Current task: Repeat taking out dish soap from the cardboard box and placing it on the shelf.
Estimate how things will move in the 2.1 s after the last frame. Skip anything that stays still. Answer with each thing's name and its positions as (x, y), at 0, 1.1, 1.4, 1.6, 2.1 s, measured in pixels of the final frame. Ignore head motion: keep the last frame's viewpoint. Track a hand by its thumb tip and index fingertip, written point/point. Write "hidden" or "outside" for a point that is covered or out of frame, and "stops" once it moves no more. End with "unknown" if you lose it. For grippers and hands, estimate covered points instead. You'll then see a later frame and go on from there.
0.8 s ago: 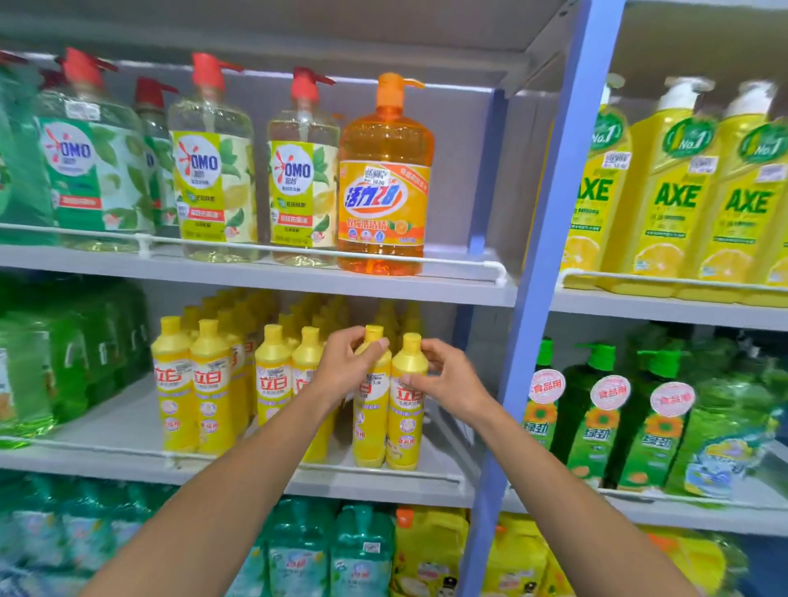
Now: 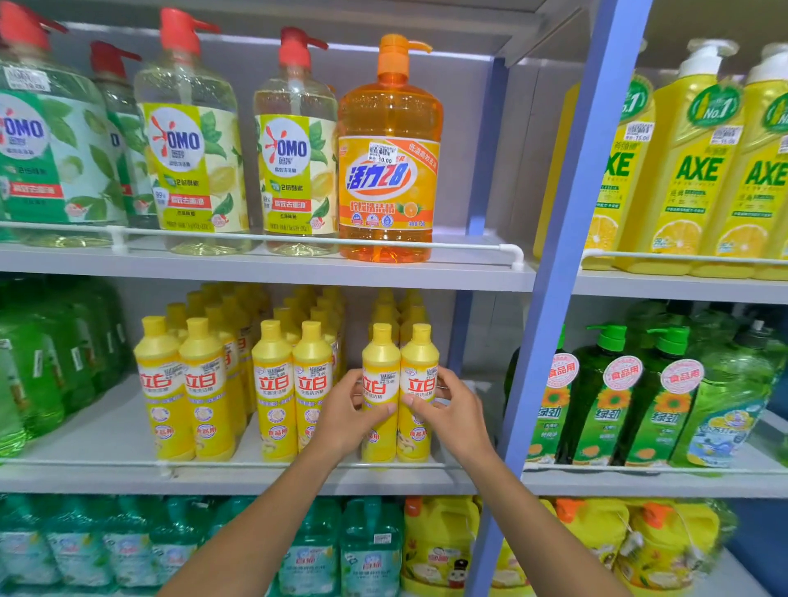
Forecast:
right hand: (407, 398)/(420, 372) (405, 414)/(425, 386) (405, 406)/(424, 382) stops

